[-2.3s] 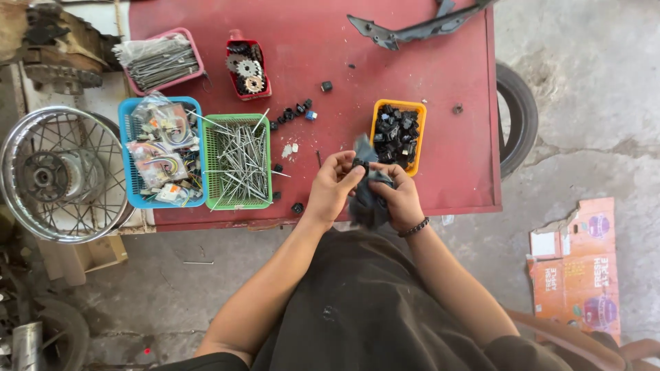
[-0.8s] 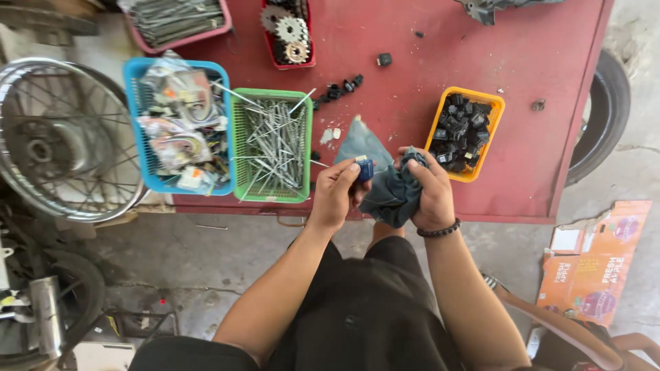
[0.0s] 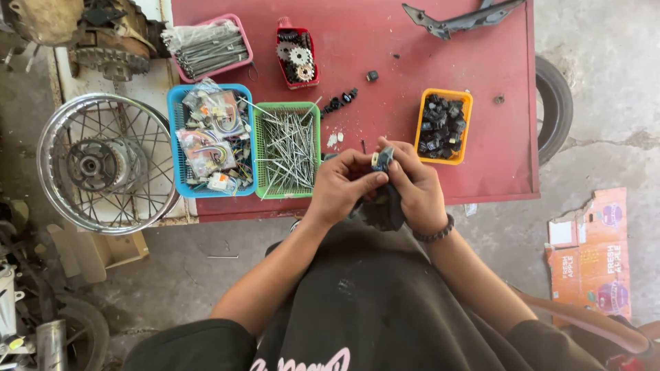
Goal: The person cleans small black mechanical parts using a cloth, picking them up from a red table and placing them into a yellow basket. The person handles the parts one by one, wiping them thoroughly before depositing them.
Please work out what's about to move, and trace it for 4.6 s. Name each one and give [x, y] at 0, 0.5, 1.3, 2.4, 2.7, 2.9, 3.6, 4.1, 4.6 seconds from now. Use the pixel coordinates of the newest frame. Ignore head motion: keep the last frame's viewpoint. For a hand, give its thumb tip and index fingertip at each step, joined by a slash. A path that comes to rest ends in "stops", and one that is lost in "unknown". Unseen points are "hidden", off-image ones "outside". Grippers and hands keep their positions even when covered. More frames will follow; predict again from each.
blue-gray cloth: [382, 204] [420, 207] [393, 212] [497, 198] [501, 205] [484, 214] [364, 172] [396, 156] [455, 151]
blue switch with white connector: [381, 161] [412, 169] [395, 182] [530, 195] [526, 194] [501, 195] [417, 197] [472, 197] [510, 186]
left hand: [383, 177]/[377, 160] [414, 183]/[405, 170] [403, 203]/[388, 184] [544, 205]/[520, 192] [549, 209]/[527, 194] [524, 210]/[500, 193] [417, 212]/[417, 183] [476, 201]/[476, 179] [525, 192]/[522, 172]
right hand: [388, 166]/[379, 142] [429, 165]/[413, 153] [405, 167]/[378, 158] [536, 208]/[513, 170] [534, 180]/[506, 171] [508, 170]/[483, 169] [427, 209]/[411, 172] [480, 196]/[473, 177] [521, 192]/[505, 162]

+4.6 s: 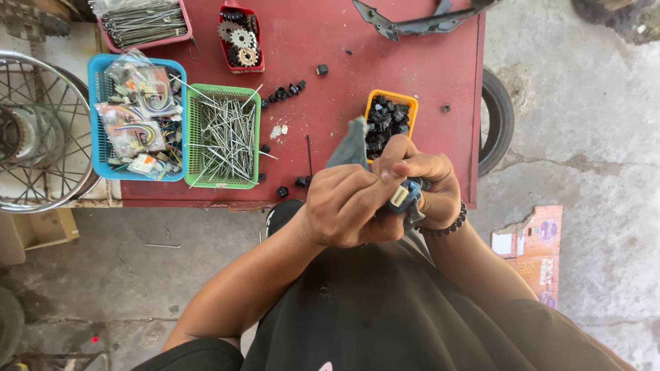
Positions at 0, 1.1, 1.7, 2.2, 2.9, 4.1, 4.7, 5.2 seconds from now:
blue-gray cloth: [353, 153] [316, 111] [380, 161] [363, 173] [354, 183] [419, 198] [379, 188] [347, 193]
blue switch with white connector: [403, 195] [382, 102] [398, 139] [424, 133] stops
small black switch: [280, 93] [280, 93] [280, 93] [302, 112] [346, 153] [392, 166] [353, 143] [331, 158]
left hand: [401, 200]/[398, 178] [378, 121]/[380, 117] [360, 139]/[356, 145] [316, 120]/[311, 107] [341, 153]/[344, 148] [391, 164]/[395, 157] [364, 158]/[358, 130] [345, 177]/[337, 126]
right hand: [416, 202]/[398, 169] [371, 135]/[384, 105] [401, 140]/[396, 144] [381, 152]/[373, 154] [358, 166]/[352, 145] [404, 191]/[407, 170] [403, 142]/[372, 141] [337, 175]/[333, 120]

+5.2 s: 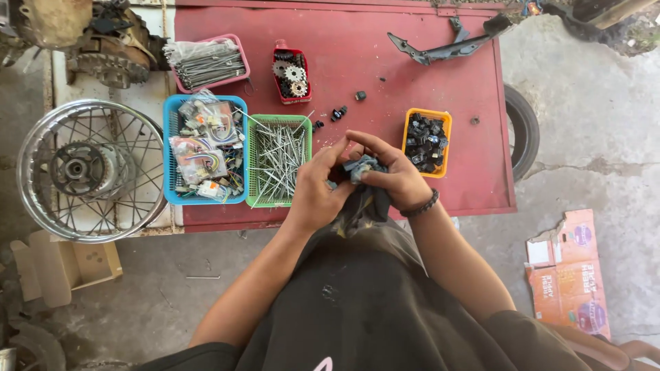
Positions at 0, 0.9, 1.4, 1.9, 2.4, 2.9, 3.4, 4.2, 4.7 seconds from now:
blue-gray cloth: [363, 194] [446, 174] [417, 179] [409, 186] [395, 166] [394, 193] [430, 200] [460, 205] [405, 194]
small black switch: [345, 168] [434, 147] [424, 148] hidden hidden hidden hidden hidden hidden
small black switch: [378, 175] [378, 175] [378, 175] [378, 175] [382, 153] [390, 161] [428, 171] [439, 180] [393, 167]
left hand: [359, 181]/[350, 138] [426, 142]/[427, 135] [388, 167]/[380, 172] [378, 175]/[376, 171] [374, 153]/[381, 145] [383, 169]/[387, 150] [431, 178]/[429, 163] [434, 181]/[428, 173] [385, 169]/[385, 162]
right hand: [353, 179]/[346, 134] [444, 134]/[430, 133] [424, 152]/[422, 156] [419, 166]/[418, 168] [401, 147]/[394, 142] [395, 168]/[397, 155] [430, 168]/[423, 164] [441, 175]/[424, 170] [389, 170]/[386, 155]

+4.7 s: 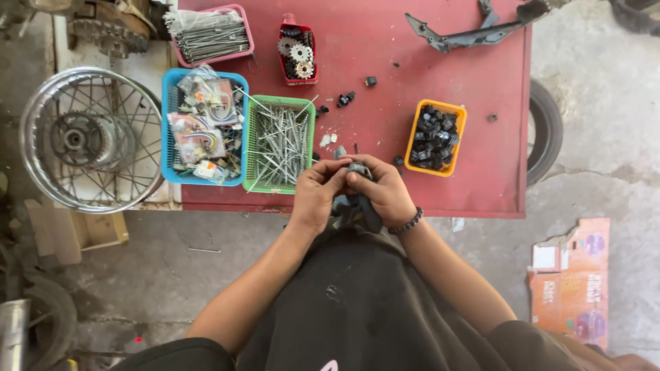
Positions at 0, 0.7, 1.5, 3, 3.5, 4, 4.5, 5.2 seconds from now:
blue-gray cloth: [358, 201] [400, 161] [405, 176] [409, 207] [426, 200] [412, 185] [382, 188] [434, 190]
small black switch: [351, 171] [411, 146] [423, 162] hidden hidden hidden hidden hidden
small black switch: [398, 161] [398, 161] [388, 156] [396, 182] [409, 166] [376, 156] [370, 162] [438, 160]
left hand: [345, 171]/[347, 164] [404, 142]/[402, 144] [388, 159]/[385, 153] [395, 196]/[406, 155] [406, 175]/[408, 145] [377, 157]/[382, 143] [375, 177]/[381, 152] [428, 171]/[448, 153]
right hand: [343, 175]/[343, 159] [410, 144]/[409, 141] [421, 160]/[419, 161] [397, 183]/[399, 167] [417, 177]/[412, 156] [413, 162]/[409, 157] [383, 157]/[379, 142] [432, 163]/[423, 167]

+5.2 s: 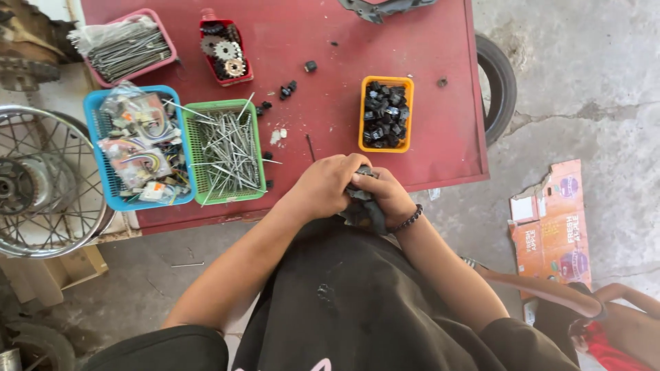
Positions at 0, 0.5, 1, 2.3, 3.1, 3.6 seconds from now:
blue-gray cloth: [363, 206] [404, 155] [388, 154] [368, 195] [388, 180] [347, 179]
small black switch: [362, 171] [392, 134] hidden hidden hidden hidden
small black switch: [329, 170] [329, 170] hidden [339, 173] [368, 151] [328, 155]
left hand: [350, 188]/[367, 165] [389, 146]/[392, 126] [350, 168]/[340, 155] [331, 173]/[337, 157] [356, 152]/[357, 149] [326, 154]/[329, 148]
right hand: [354, 178]/[348, 182] [388, 135]/[385, 132] [398, 127]/[396, 134] [376, 149]/[363, 145] [377, 159]/[370, 144] [336, 143]/[342, 157]

